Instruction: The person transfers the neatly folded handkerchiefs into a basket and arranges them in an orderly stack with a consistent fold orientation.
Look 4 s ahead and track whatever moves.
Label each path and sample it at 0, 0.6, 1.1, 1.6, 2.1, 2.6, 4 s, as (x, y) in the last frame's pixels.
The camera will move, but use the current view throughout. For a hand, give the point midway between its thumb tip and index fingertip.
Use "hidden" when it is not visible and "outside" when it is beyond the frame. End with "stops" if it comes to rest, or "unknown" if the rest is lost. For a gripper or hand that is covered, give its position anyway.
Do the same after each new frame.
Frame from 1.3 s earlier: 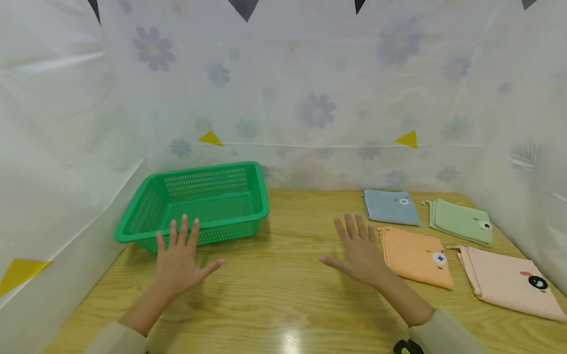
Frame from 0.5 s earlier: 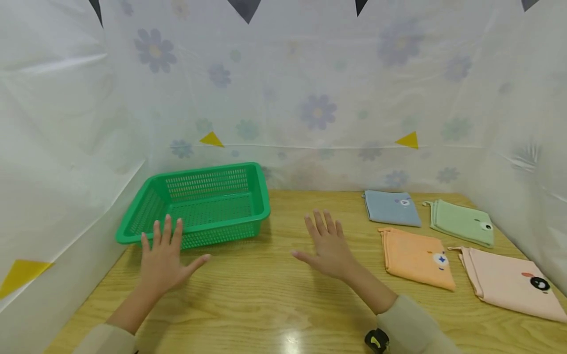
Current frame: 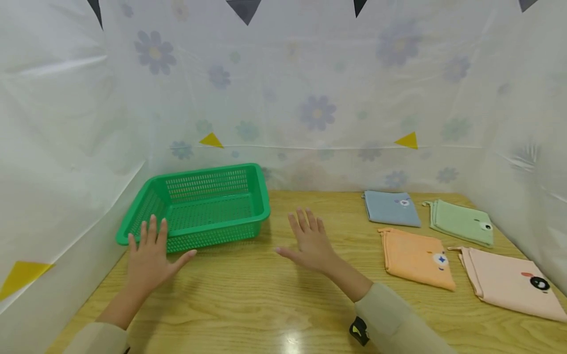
right hand: (285, 229) (259, 228) (235, 230) (226, 234) (236, 229) unknown

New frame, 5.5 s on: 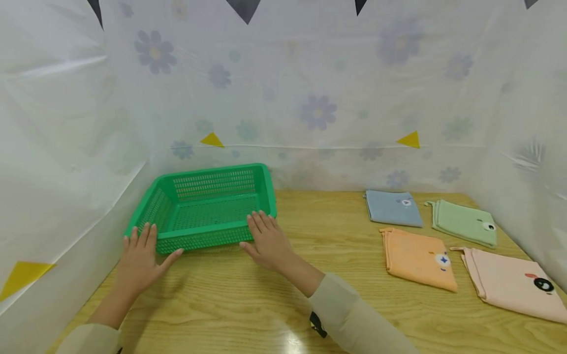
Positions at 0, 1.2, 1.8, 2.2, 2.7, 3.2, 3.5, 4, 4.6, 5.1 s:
green plastic basket: (208, 206) hidden (212, 208) (212, 208) (212, 208) (216, 208) (219, 207) (225, 206) (227, 207) (230, 206)

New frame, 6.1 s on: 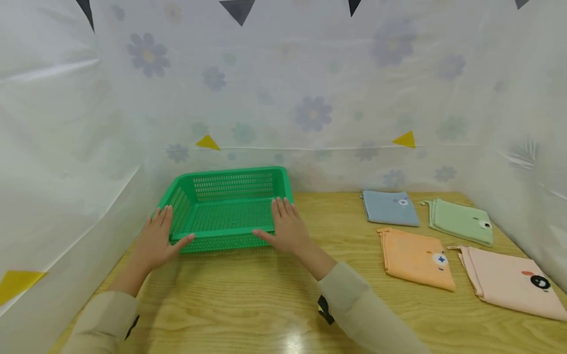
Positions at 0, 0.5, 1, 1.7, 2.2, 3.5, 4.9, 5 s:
green plastic basket: (227, 209) (228, 210) (228, 209) (228, 210) (231, 209) (239, 209) (249, 211) (249, 211)
left hand: (184, 222) (183, 219) (183, 218) (182, 220) (185, 219) (195, 219) (204, 219) unknown

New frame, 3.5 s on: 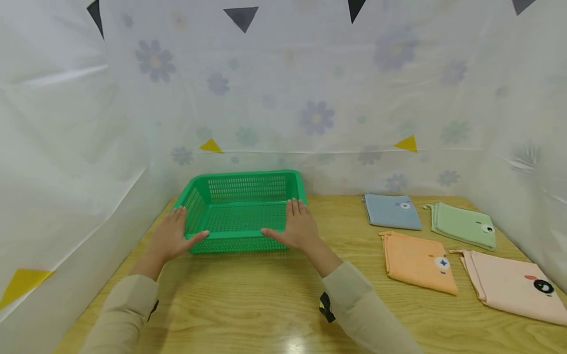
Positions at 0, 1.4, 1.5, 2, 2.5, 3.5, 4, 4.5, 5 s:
green plastic basket: (242, 211) (251, 213) (252, 213) (255, 213) (257, 213) (264, 213) (267, 212) (271, 212) (274, 212)

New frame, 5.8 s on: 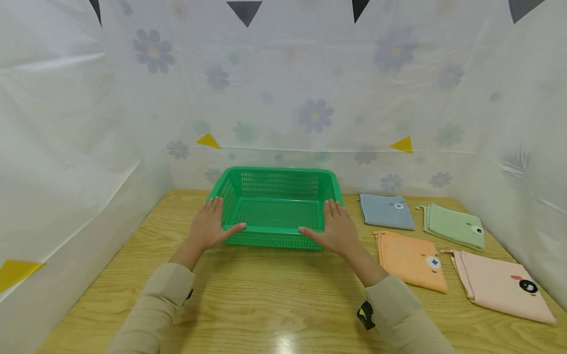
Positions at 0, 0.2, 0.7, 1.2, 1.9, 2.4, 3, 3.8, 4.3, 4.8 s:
green plastic basket: (277, 208) (278, 209) (281, 209) (283, 209) (287, 209) (290, 209) (293, 209) (298, 210) stops

